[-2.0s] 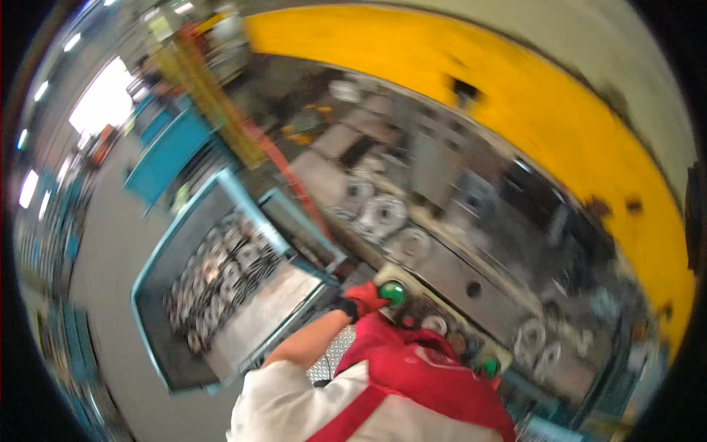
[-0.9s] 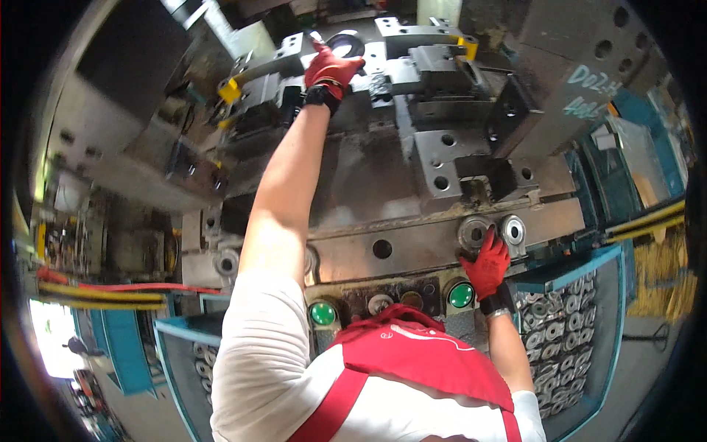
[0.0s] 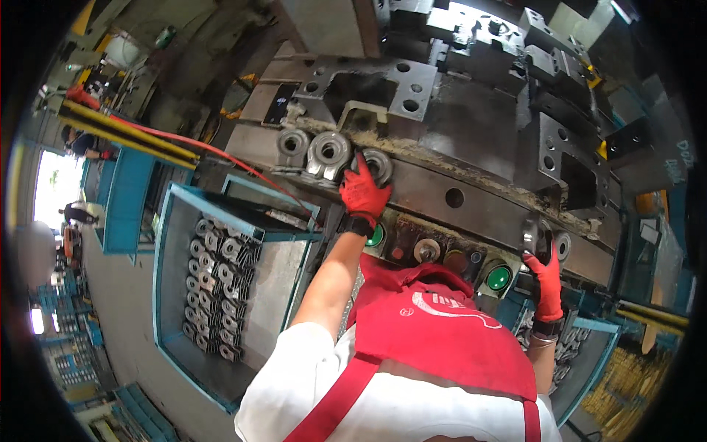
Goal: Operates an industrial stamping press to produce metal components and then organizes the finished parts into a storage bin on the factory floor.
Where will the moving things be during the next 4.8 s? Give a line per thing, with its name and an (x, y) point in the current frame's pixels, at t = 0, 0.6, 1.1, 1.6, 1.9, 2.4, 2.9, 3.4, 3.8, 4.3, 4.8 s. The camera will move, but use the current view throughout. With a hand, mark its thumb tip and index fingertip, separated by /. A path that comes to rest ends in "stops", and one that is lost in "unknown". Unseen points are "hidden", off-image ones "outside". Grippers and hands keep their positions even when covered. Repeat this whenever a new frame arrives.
stamped metal housing: (536, 240) (498, 27) (474, 49) (499, 29) (499, 29) (499, 29) (499, 29) (499, 29) (489, 29) (485, 62) (375, 168)
left hand: (389, 189)/(356, 156) (343, 221)/(321, 199) (317, 233)/(297, 217) (366, 235)/(350, 224) (386, 227)/(359, 215) (388, 224)/(360, 212) (387, 221)/(362, 211) (485, 91)/(463, 47) (504, 40)/(473, 12) (495, 98)/(458, 34) (391, 189)/(355, 155)
right hand: (527, 253)/(547, 227) (487, 33)/(526, 21) (464, 36)/(481, 35) (517, 249)/(532, 238) unknown

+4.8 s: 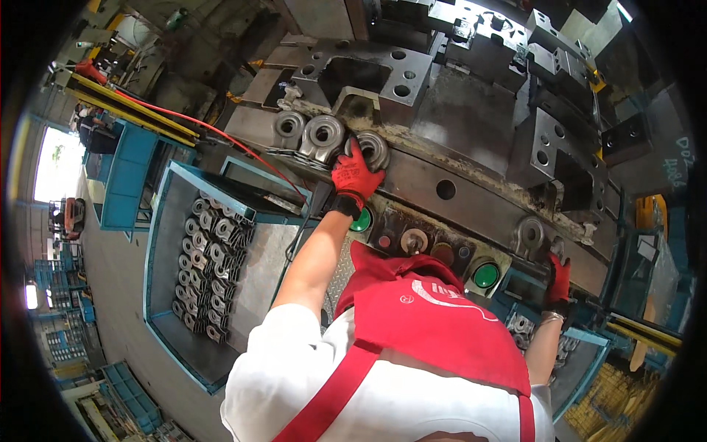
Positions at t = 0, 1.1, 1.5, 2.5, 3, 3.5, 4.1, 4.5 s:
stamped metal housing: (558, 250) (519, 99) (486, 41) (494, 23) hidden hidden (499, 24) (506, 25)
left hand: (383, 175)/(350, 139) (307, 204)/(291, 184) (312, 207)/(296, 192) (374, 207)/(365, 194) (372, 205)/(362, 196) (348, 209)/(335, 195) (516, 41)/(494, 25) (512, 53)/(477, 3)
right hand: (547, 267)/(564, 254) (487, 24)/(499, 30) (470, 33)/(493, 32) (464, 264)/(492, 272) (465, 263)/(490, 270) (469, 276)/(491, 279) (490, 282)/(511, 286) (513, 242)/(549, 240)

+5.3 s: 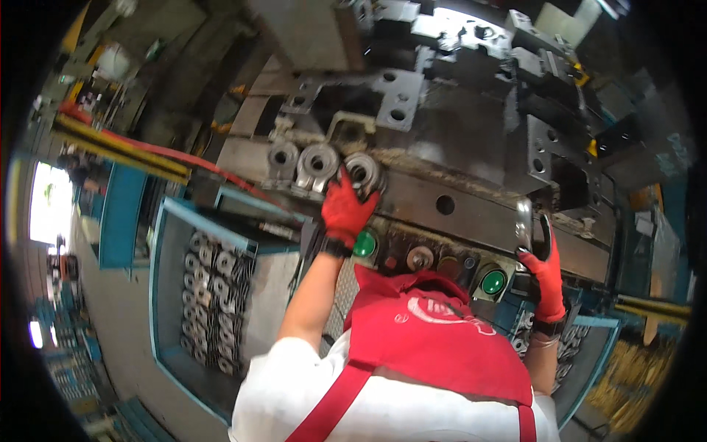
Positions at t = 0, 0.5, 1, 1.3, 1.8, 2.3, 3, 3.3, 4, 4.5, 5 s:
stamped metal housing: (526, 224) (485, 30) (471, 53) (479, 29) (479, 29) (479, 29) (479, 29) (479, 29) (482, 19) (321, 213) (290, 154)
left hand: (378, 198)/(340, 169) (340, 225)/(316, 202) (315, 238)/(292, 224) (335, 237)/(321, 230) (373, 248)/(340, 232) (367, 248)/(336, 233) (361, 256)/(340, 246) (480, 91)/(453, 48) (496, 51)/(470, 20) (342, 242)/(288, 207) (308, 169)/(276, 146)
right hand: (520, 253)/(540, 216) (476, 40)/(516, 31) (452, 39)/(472, 40) (445, 134)/(465, 99) (498, 277)/(519, 271) (491, 277)/(511, 264) (486, 276)/(513, 270) (484, 277)/(511, 275) (490, 296)/(500, 298) (517, 267)/(522, 255) (331, 228)/(326, 209)

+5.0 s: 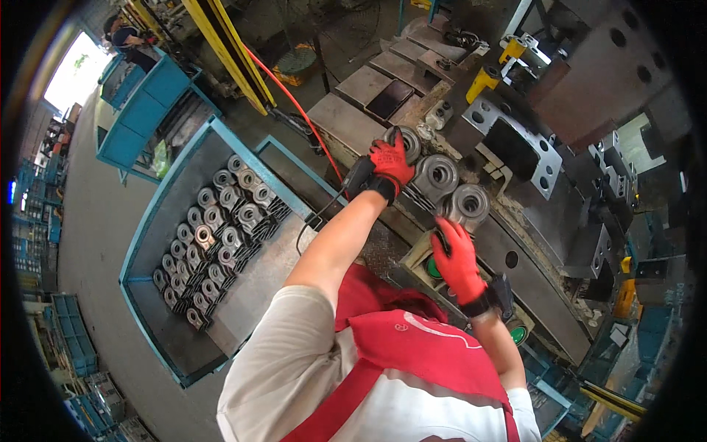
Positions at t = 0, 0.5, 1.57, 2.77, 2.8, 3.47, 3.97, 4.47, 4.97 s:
stack of metal housings: (400, 148) (400, 153) (370, 170) (231, 257) (231, 256) (231, 247) stops
stack of metal housings: (435, 178) (435, 178) (435, 178) (435, 178) (435, 178) (435, 178) (435, 178) (433, 182) (403, 204)
left hand: (413, 168)/(393, 128) (406, 164)/(370, 166) (358, 193)/(362, 185) (233, 268)/(234, 264) (232, 267)/(233, 263) (237, 274)/(235, 278) (341, 253)/(348, 242) (424, 198)/(425, 193) (389, 218)/(398, 214)
right hand: (436, 239)/(439, 219) (410, 164)/(411, 143) (384, 159)/(387, 137) (321, 280)/(326, 270) (320, 281)/(326, 272) (314, 288)/(319, 278) (376, 274)/(384, 263) (431, 272)/(435, 266) (432, 263)/(432, 254)

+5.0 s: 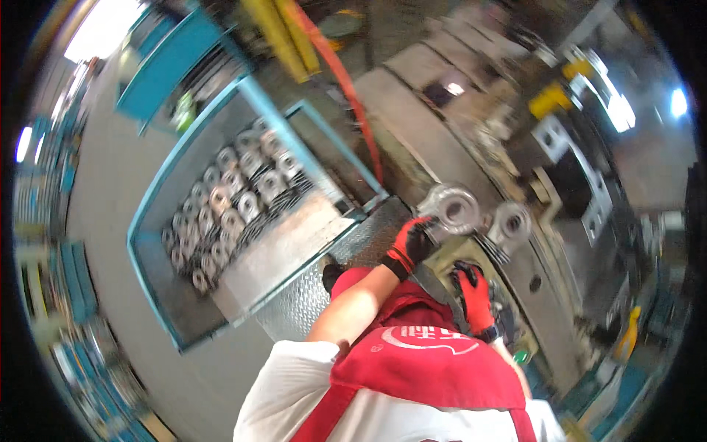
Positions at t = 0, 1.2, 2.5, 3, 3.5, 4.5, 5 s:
stack of metal housings: (450, 210) (229, 233) stops
stack of metal housings: (508, 228) (508, 228) (508, 228) (487, 226) (323, 228) (234, 245) (232, 248)
left hand: (428, 218)/(438, 216) (240, 239)/(247, 234) (459, 255)/(469, 245) (479, 222)/(476, 218) (316, 232)/(326, 216) (232, 250)/(236, 263) (249, 246)/(253, 244)
right hand: (461, 274)/(463, 264) (348, 278)/(354, 271) (523, 255)/(538, 242) (501, 230)/(511, 229) (396, 252)/(392, 224) (329, 296)/(342, 293) (326, 297)/(334, 296)

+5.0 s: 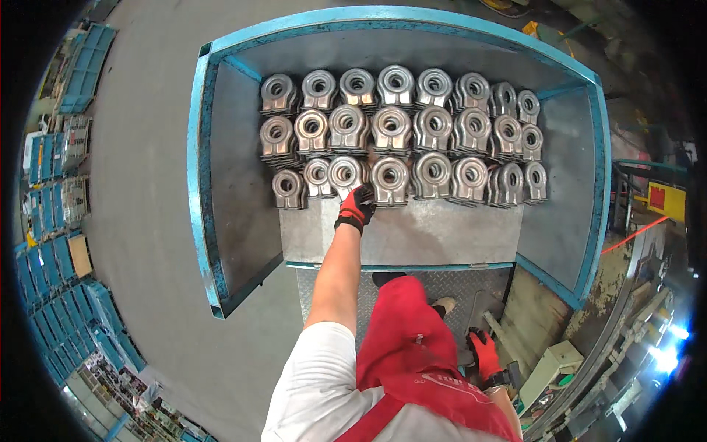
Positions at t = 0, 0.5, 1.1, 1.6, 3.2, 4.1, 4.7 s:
left hand: (376, 194)/(377, 190) (360, 177)/(334, 170) (332, 167)/(316, 166) (413, 255)/(408, 247) (432, 426)/(433, 421) (408, 398)/(407, 385) (409, 402)/(404, 396)
right hand: (473, 336)/(472, 333) (470, 353)/(467, 352) (467, 351)/(465, 348) (435, 388)/(429, 382) (389, 427)/(389, 420) (403, 411)/(390, 406) (395, 419)/(397, 411)

